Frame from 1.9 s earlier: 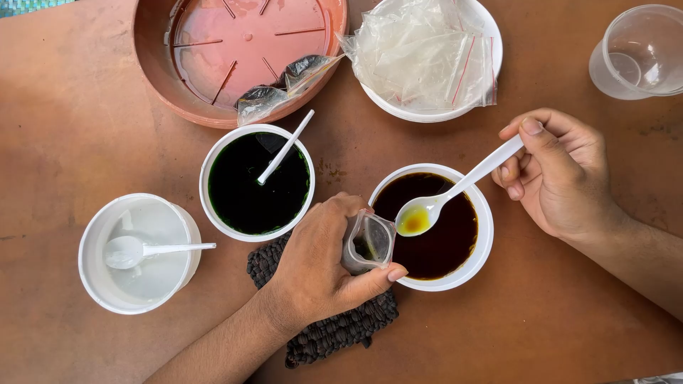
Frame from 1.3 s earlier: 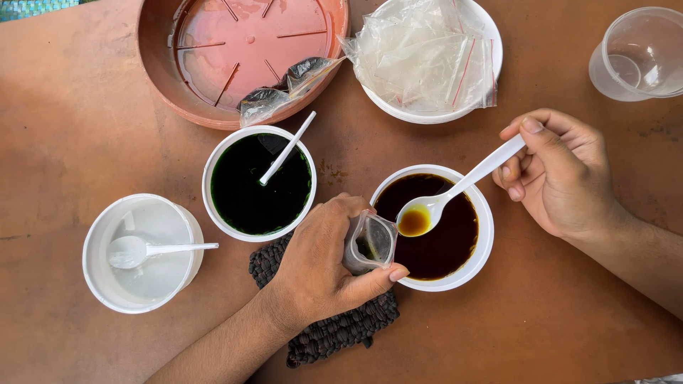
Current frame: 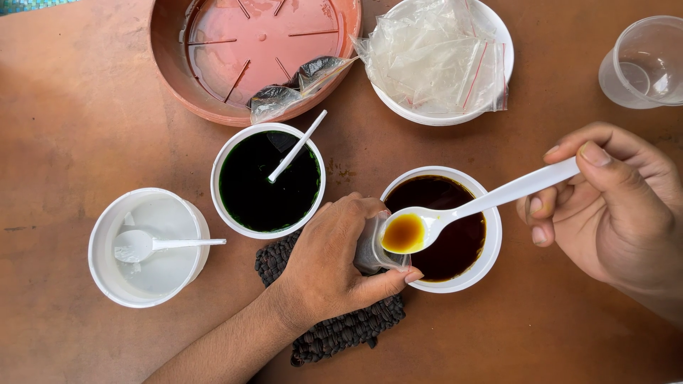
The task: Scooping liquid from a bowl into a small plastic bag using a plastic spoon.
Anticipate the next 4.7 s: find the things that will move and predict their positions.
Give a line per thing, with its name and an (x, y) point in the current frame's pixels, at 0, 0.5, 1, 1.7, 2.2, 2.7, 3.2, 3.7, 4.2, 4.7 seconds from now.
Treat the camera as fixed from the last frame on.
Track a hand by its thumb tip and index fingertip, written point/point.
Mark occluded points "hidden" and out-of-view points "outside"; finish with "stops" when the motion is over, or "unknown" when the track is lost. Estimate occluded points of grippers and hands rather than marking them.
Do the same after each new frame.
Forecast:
white plastic spoon: (480, 204) (476, 229) (473, 227) (472, 192) (471, 195) (472, 196) (506, 189) (496, 202) (478, 234) (498, 195)
right hand: (586, 156)/(553, 164) (578, 199)/(539, 197) (572, 212)/(532, 207) (540, 124)/(518, 145) (534, 132)/(510, 153) (530, 134)/(508, 155) (587, 108)/(562, 130) (588, 151)/(553, 161) (563, 233)/(532, 222) (587, 142)/(558, 151)

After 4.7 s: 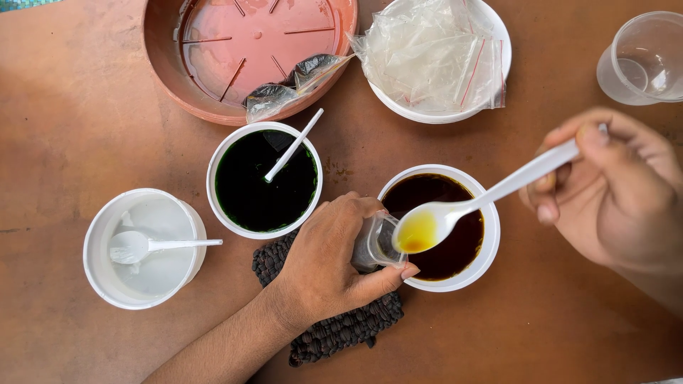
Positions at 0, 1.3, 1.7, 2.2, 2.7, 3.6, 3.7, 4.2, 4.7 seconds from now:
white plastic spoon: (494, 193) (487, 185) (506, 193) (483, 210) (468, 240) (472, 192) (471, 193) (473, 189) (514, 190)
right hand: (583, 139)/(554, 149) (554, 119)/(534, 137) (589, 126)/(563, 146) (577, 179)/(539, 176) (547, 246)/(509, 240) (525, 134)/(503, 156) (522, 136)/(503, 157) (525, 131)/(506, 151) (595, 123)/(570, 146)

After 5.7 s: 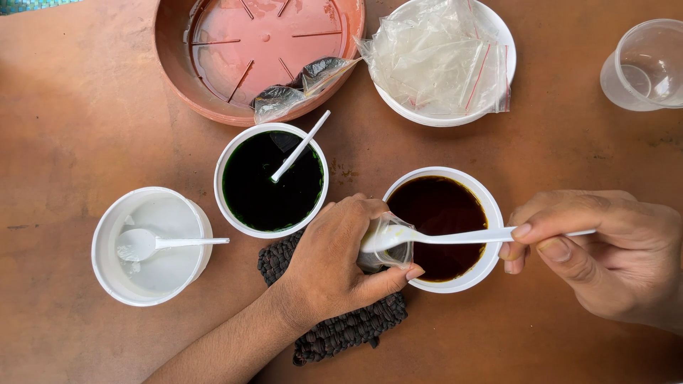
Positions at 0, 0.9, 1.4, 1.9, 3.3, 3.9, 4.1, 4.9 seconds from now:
white plastic spoon: (476, 237) (482, 192) (481, 195) (489, 188) (496, 201) (475, 227) (474, 222) (480, 185)
right hand: (548, 243)/(521, 237) (539, 136)/(519, 155) (535, 139)/(515, 159) (551, 131)/(530, 153) (577, 156)/(550, 164) (571, 217)/(516, 221) (565, 210)/(511, 207) (539, 128)/(510, 154)

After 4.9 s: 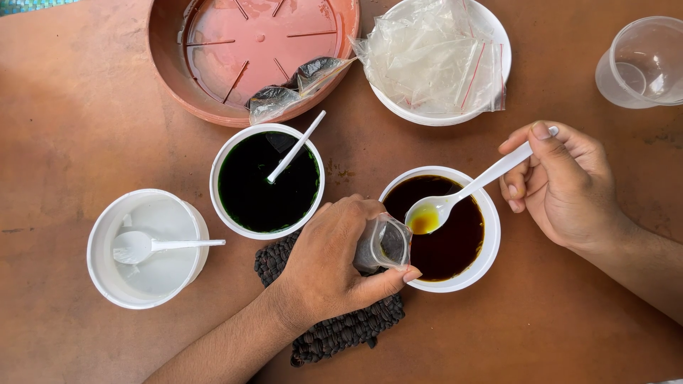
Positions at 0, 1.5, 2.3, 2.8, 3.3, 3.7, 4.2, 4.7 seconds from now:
white plastic spoon: (477, 183) (500, 199) (475, 234) (493, 177) (481, 182) stops
small clear plastic bag: (383, 244) (381, 245) (384, 244) (382, 244) (322, 264) (348, 254) (378, 245) (378, 243)
left hand: (414, 272)/(388, 225) (414, 271)/(389, 220) (414, 272)/(390, 218) (413, 271)/(386, 225) (332, 297)/(340, 233) (365, 285)/(365, 231) (406, 270)/(388, 212) (410, 272)/(386, 215)
right hand: (535, 125)/(506, 153) (587, 148)/(550, 167) (565, 235)/(508, 237) (572, 113)/(535, 143) (544, 123)/(508, 152) stops

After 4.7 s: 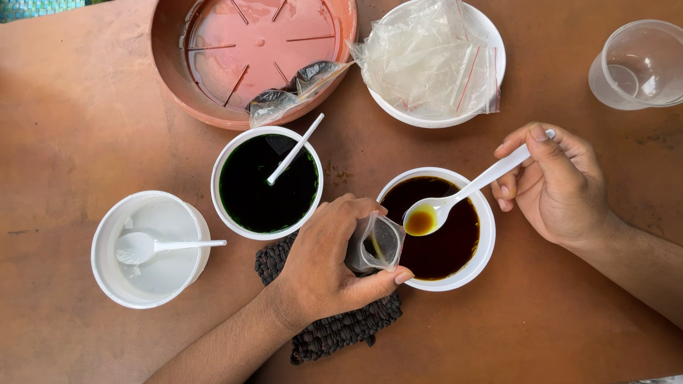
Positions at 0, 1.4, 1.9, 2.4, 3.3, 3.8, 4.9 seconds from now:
white plastic spoon: (475, 185) (499, 172) (483, 195) (464, 262) (467, 188) (463, 195) (472, 192)
right hand: (533, 129)/(501, 155) (592, 109)/(548, 139) (575, 152)/(527, 168) (541, 275)/(484, 252) (527, 133)/(494, 156) (520, 140)/(488, 165) (526, 135)/(497, 161)

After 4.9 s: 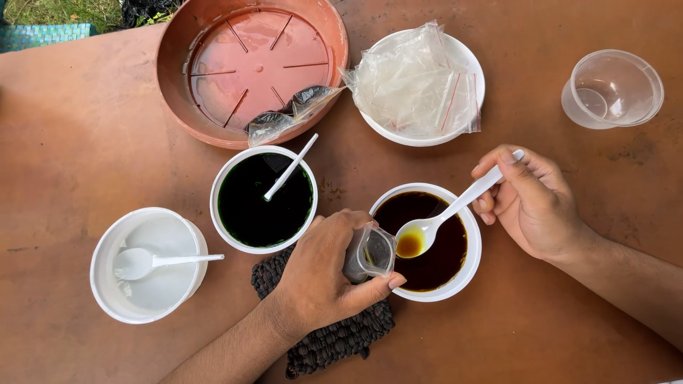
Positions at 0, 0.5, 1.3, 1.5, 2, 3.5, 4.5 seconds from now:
white plastic spoon: (457, 206) (490, 195) (449, 259) (446, 252) (461, 198) (484, 200) (459, 244)
right hand: (503, 152)/(479, 176) (558, 141)/(528, 162) (501, 272)/(470, 267) (502, 266)/(468, 261) (500, 151)/(482, 168) (532, 147)/(517, 159) (511, 253)/(475, 231)

